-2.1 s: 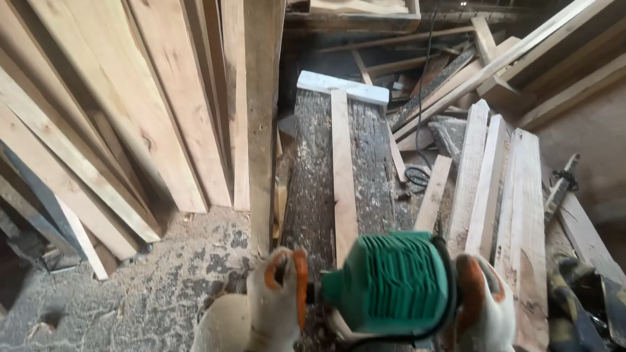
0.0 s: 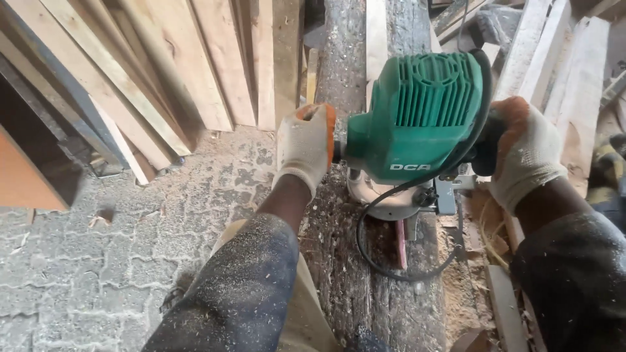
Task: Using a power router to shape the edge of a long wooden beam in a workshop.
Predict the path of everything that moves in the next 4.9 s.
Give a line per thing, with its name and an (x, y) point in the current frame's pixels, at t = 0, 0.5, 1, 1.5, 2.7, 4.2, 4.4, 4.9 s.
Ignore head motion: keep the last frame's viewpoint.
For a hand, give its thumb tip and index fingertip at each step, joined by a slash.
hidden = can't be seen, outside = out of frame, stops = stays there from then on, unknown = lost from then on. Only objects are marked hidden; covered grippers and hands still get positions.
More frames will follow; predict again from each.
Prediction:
green power router: (411, 132) (406, 140) (400, 143) (399, 145) (400, 155) (406, 143) (400, 147) (402, 139)
left hand: (324, 119)/(322, 128) (319, 125)/(316, 137) (316, 131)/(323, 137) (317, 128)/(321, 137) (326, 142)/(334, 149) (321, 123)/(337, 126) (318, 122)/(333, 117) (333, 115)/(341, 116)
right hand: (494, 114)/(491, 117) (484, 122)/(477, 125) (471, 123)/(472, 129) (471, 126)/(467, 128) (478, 151)/(472, 158) (480, 123)/(483, 129) (488, 115)/(473, 121) (492, 111)/(474, 103)

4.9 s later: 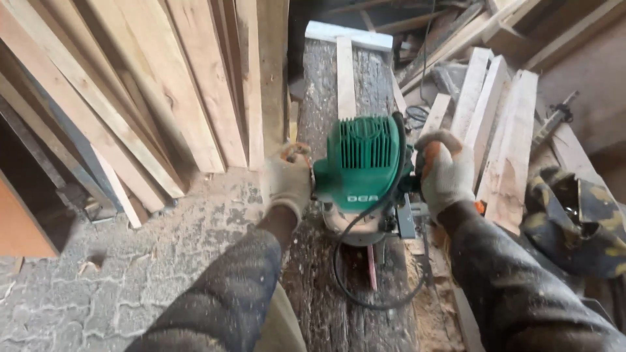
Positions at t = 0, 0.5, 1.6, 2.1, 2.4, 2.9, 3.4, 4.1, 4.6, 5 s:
green power router: (362, 176) (365, 179) (365, 169) (367, 170) (367, 173) (367, 162) (365, 168) (364, 164) (362, 165) (363, 173)

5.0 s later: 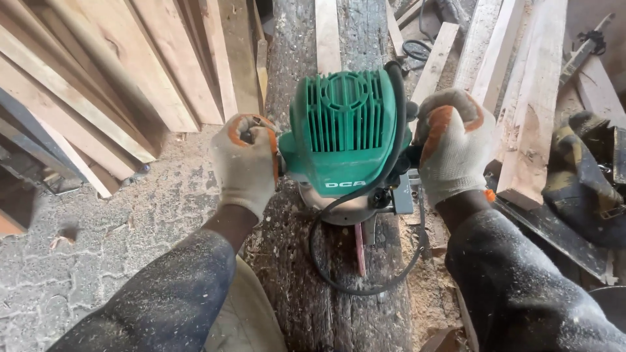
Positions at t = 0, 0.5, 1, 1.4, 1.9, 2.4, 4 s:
green power router: (344, 145) (343, 147) (345, 160) (341, 151) (339, 157) (339, 168) (347, 134)
left hand: (259, 125)/(269, 135) (263, 132)/(270, 144) (269, 142)/(277, 152) (260, 137)/(275, 139) (259, 140)/(273, 140) (260, 145)/(273, 145) unknown
right hand: (434, 120)/(416, 110) (437, 123)/(419, 113) (440, 133)/(423, 123) (445, 123)/(422, 114) (436, 129)/(415, 120) (437, 135)/(419, 130) (446, 93)/(431, 85)

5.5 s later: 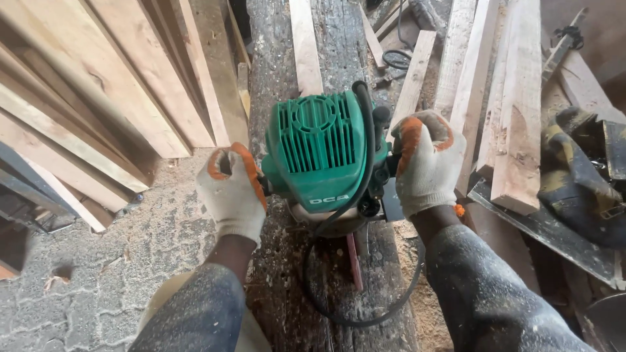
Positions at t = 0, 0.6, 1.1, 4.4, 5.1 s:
green power router: (323, 161) (313, 153) (310, 146) (312, 86) outside
left hand: (237, 152)/(251, 165) (218, 133)/(231, 146) (227, 118)/(235, 114) (258, 82)/(262, 94) outside
right hand: (407, 129)/(395, 126) (426, 96)/(405, 102) (415, 76)/(397, 91) outside/(366, 16) outside

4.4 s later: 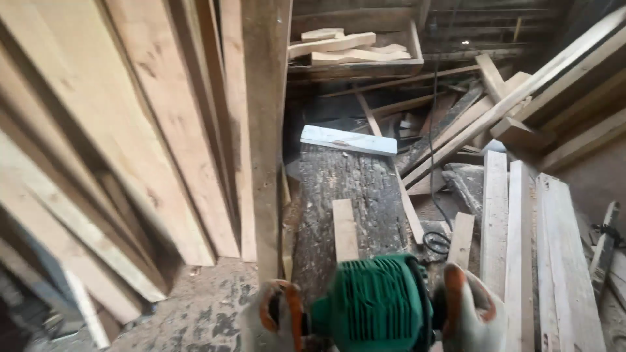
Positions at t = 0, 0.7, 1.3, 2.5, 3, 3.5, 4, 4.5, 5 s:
green power router: (372, 308) (360, 207) (365, 226) (367, 220) (360, 232) (361, 222) (362, 219) (362, 213) (364, 210)
left hand: (311, 262)/(313, 273) (296, 203)/(292, 205) (290, 216)/(300, 223) (299, 206)/(305, 205) (296, 213)/(306, 227) (292, 213)/(307, 216) (295, 210)/(307, 217) (296, 208)/(305, 216) (297, 205)/(307, 215)
right hand: (444, 263)/(441, 296) (419, 182)/(421, 204) (426, 202)/(437, 214) (422, 205)/(420, 209) (416, 213)/(414, 215) (417, 203)/(419, 213) (417, 202)/(427, 216) (417, 202)/(422, 211) (419, 195)/(429, 203)

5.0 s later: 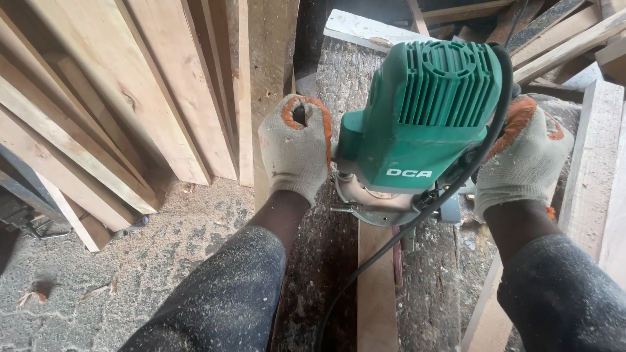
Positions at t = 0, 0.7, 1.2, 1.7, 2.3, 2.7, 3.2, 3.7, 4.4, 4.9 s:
green power router: (419, 132) (426, 122) (424, 127) (415, 130) (423, 123) (416, 126) (418, 130) (423, 119) (421, 112) (413, 126)
left hand: (308, 109)/(323, 128) (304, 105)/(308, 124) (301, 94)/(322, 103) (302, 104)/(318, 113) (304, 95)/(325, 93) (308, 97)/(327, 101) (312, 98)/(328, 101) (307, 81)/(326, 95) (311, 80)/(329, 88) (312, 91)/(331, 100)
right hand: (508, 120)/(529, 135) (532, 109)/(525, 122) (525, 111)/(523, 115) (483, 117)/(472, 135) (523, 112)/(521, 108) (520, 112)/(518, 110) (514, 111)/(514, 111) (537, 96)/(537, 93) (528, 96)/(522, 88) (513, 104)/(515, 99)

